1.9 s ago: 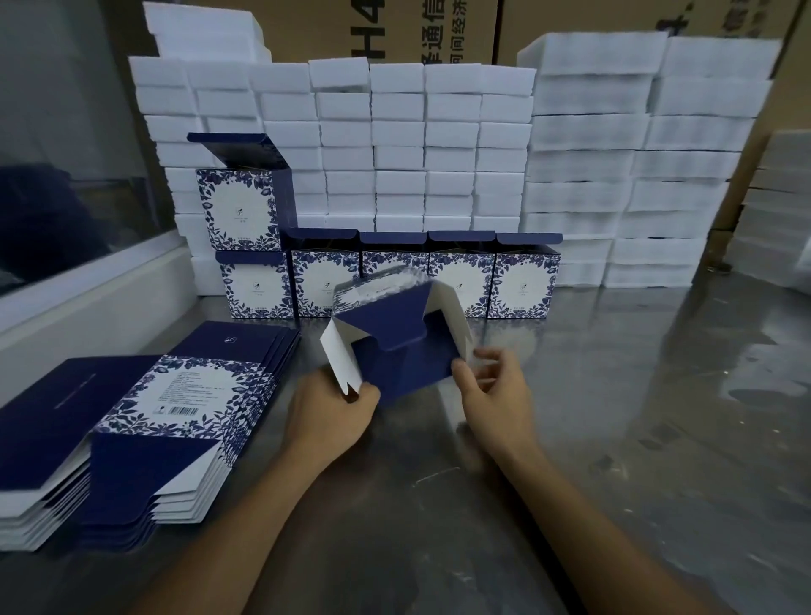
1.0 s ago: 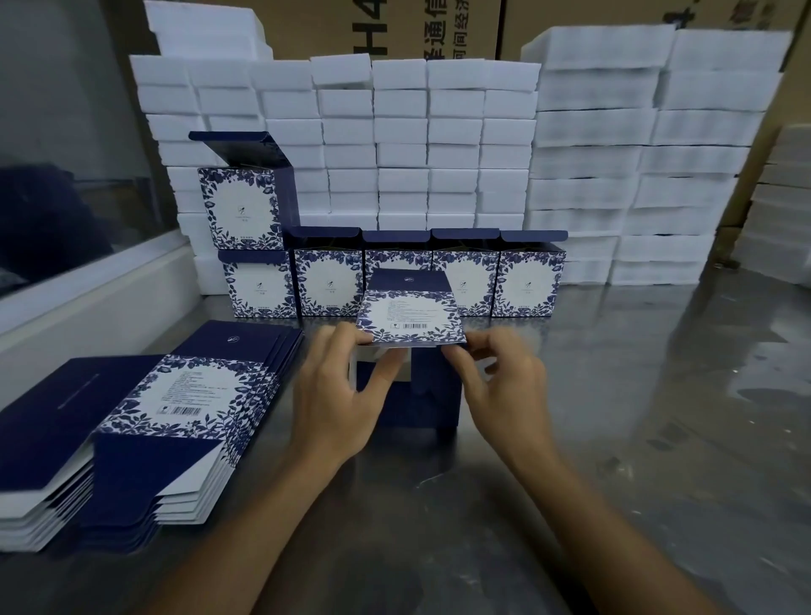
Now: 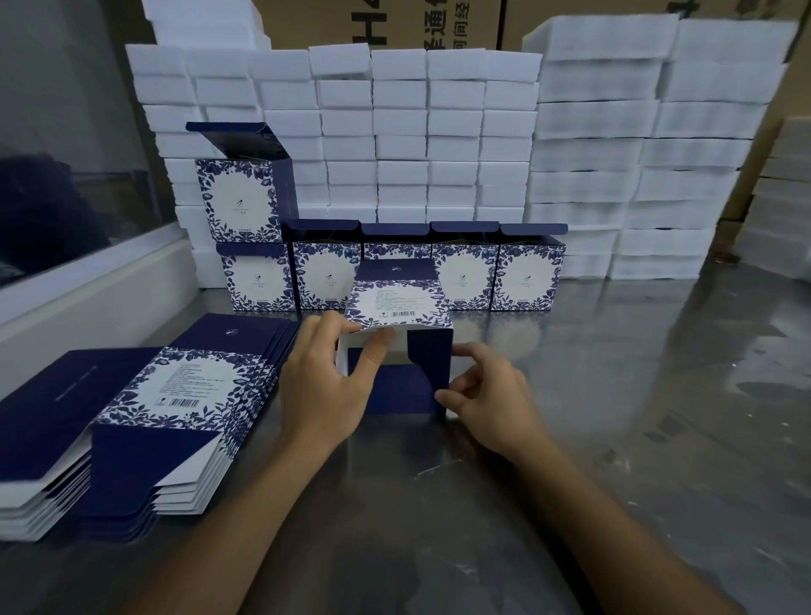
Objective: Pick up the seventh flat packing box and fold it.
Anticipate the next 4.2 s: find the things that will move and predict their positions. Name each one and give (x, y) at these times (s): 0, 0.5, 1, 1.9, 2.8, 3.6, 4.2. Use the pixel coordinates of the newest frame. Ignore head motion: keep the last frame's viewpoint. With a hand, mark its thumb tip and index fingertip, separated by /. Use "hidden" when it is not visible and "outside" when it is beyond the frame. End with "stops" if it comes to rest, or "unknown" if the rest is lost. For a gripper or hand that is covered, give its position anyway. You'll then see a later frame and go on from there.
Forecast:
navy floral packing box: (399, 340) (421, 350) (421, 355) (424, 352) (413, 339) (421, 344) (423, 353)
left hand: (385, 330)/(360, 339) (373, 336)/(393, 321) (385, 342)/(373, 330) (391, 390)/(367, 419) (386, 339)/(384, 333) (407, 367)/(386, 324) (405, 380)/(384, 331)
right hand: (438, 392)/(443, 351) (456, 326)/(459, 335) (466, 320)/(468, 342) (469, 319)/(470, 342) (417, 343)/(411, 333) (453, 340)/(452, 325) (431, 377)/(472, 312)

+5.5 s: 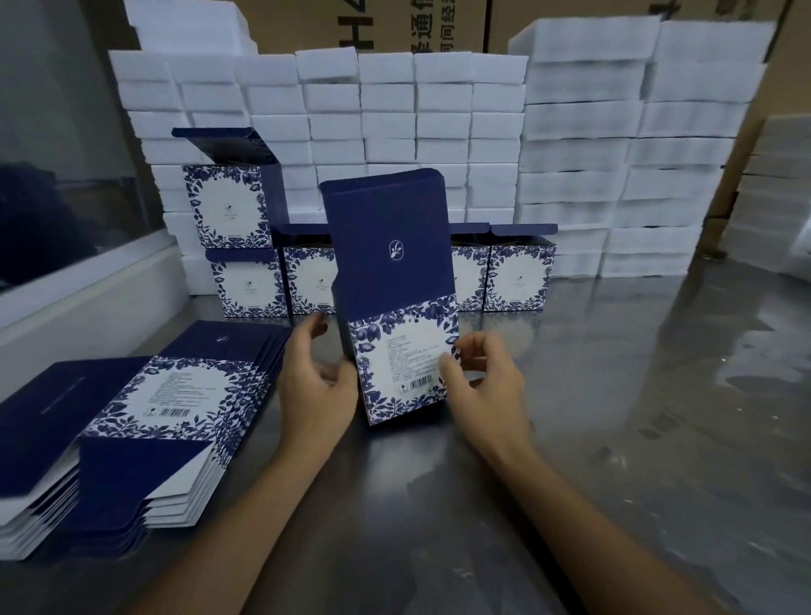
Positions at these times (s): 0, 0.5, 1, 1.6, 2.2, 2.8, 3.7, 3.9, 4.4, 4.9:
navy floral packing box: (399, 349) (396, 353) (401, 351) (401, 341) (397, 341) (396, 341) (401, 346) (401, 345) (409, 342) (425, 346)
left hand: (344, 355)/(324, 311) (384, 351)/(354, 330) (407, 395)/(350, 334) (411, 411)/(359, 323) (415, 398)/(341, 310) (429, 394)/(340, 304) (322, 318)/(338, 343) (321, 337)/(322, 366) (343, 343)/(341, 385) (380, 333)/(369, 372)
right hand: (444, 356)/(453, 349) (430, 345)/(432, 330) (468, 324)/(462, 336) (468, 334)/(472, 380) (417, 343)/(430, 402) (436, 328)/(428, 348) (471, 313)/(452, 324) (458, 314)/(446, 314) (465, 306)/(451, 307) (489, 295)/(469, 320)

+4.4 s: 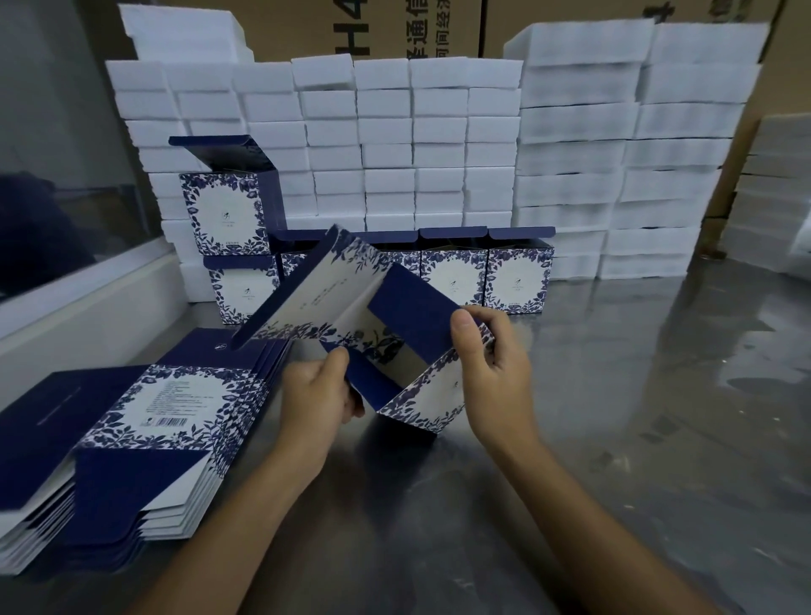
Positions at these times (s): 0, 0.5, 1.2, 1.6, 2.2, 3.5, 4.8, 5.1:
navy floral packing box: (408, 349) (424, 352) (407, 373) (412, 374) (414, 377) (418, 367) (394, 368) (401, 361)
left hand: (342, 349)/(340, 393) (379, 339)/(368, 379) (335, 348)/(347, 348) (364, 353)/(346, 323) (354, 333)/(355, 332) (384, 349)/(381, 330) (353, 346)/(363, 344) (360, 356)/(340, 324)
right hand: (464, 312)/(450, 312) (488, 300)/(469, 325) (481, 327)/(464, 356) (475, 319)/(454, 334) (464, 316)/(463, 318) (430, 342)/(431, 336) (458, 353)/(448, 373) (415, 374)/(460, 330)

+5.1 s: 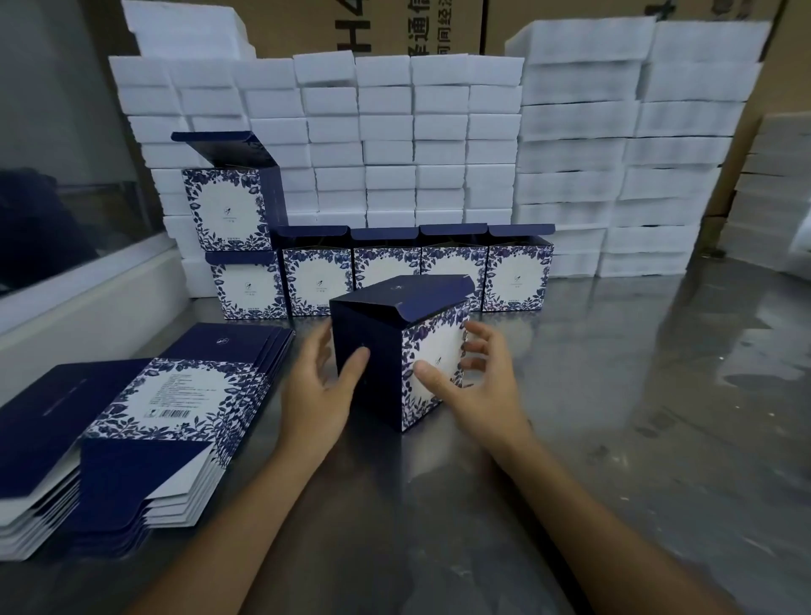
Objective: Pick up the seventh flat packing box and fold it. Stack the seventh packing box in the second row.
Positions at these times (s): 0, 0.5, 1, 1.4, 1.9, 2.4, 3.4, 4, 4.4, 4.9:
navy floral packing box: (400, 355) (405, 355) (406, 355) (406, 358) (408, 358) (412, 354) (362, 350) (320, 230) (300, 199) (310, 207)
left hand: (360, 350)/(341, 319) (395, 361)/(355, 315) (380, 343)/(350, 295) (365, 338)/(367, 326) (381, 343)/(383, 332) (390, 348)/(380, 323) (412, 383)/(331, 307) (360, 264)/(270, 200) (337, 208)/(268, 157) (347, 273)/(323, 236)
right hand: (415, 368)/(459, 325) (438, 346)/(472, 313) (447, 325)/(454, 299) (430, 342)/(435, 323) (413, 340)/(409, 329) (443, 328)/(442, 320) (410, 355)/(411, 311) (452, 364)/(454, 384) (453, 357)/(454, 374) (452, 359)/(454, 376)

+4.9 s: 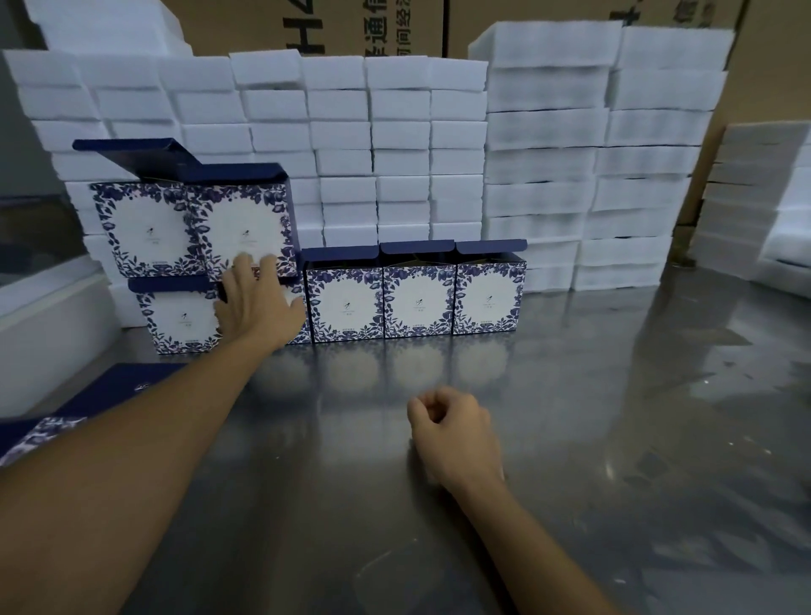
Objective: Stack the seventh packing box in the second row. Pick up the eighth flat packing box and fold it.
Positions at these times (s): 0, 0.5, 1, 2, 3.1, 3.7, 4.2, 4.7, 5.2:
navy floral packing box: (44, 429) (44, 429) (44, 429) (32, 493) (171, 416) (316, 402) (330, 430) (343, 400) (315, 410)
left hand: (297, 298)/(268, 258) (273, 299)/(246, 261) (269, 365)/(252, 352) (181, 442)/(140, 419) (308, 435)/(338, 395) (249, 396)/(215, 363) (226, 417)/(230, 395) (254, 384)/(301, 385) (244, 388)/(306, 382)
right hand: (417, 399)/(419, 418) (414, 399)/(419, 422) (417, 395)/(420, 416) (413, 416)/(414, 437) (367, 393)/(343, 420) (449, 377)/(424, 387) (424, 404)/(426, 374) (423, 346)/(400, 320) (376, 385)/(391, 336)

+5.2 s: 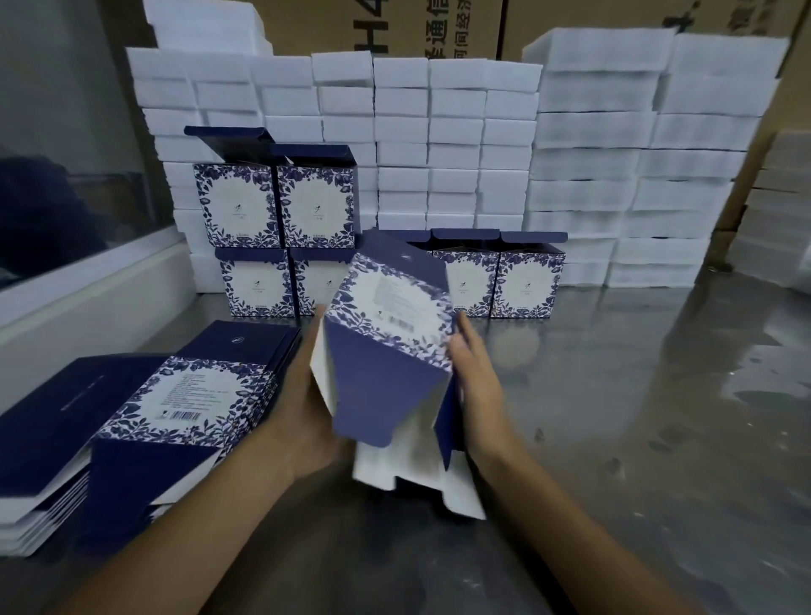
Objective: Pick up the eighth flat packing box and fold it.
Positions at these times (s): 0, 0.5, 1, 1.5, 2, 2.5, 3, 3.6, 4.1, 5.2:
navy floral packing box: (390, 355) (424, 373) (420, 349) (410, 339) (411, 340) (417, 332) (405, 322) (403, 328) (406, 335) (397, 343)
left hand: (332, 334)/(381, 335) (375, 370)/(355, 341) (430, 386)/(396, 323) (345, 333)/(351, 333) (340, 334)/(350, 340) (368, 344)/(367, 348) (374, 361)/(376, 401) (384, 376)/(388, 408) (379, 382)/(374, 417) (374, 339)/(370, 331)
right hand: (446, 335)/(452, 302) (522, 334)/(490, 333) (430, 346)/(447, 297) (475, 331)/(471, 359) (499, 345)/(478, 328) (461, 353)/(458, 350) (446, 353)/(487, 349) (415, 370)/(419, 421) (454, 349)/(449, 397) (449, 342)/(447, 320)

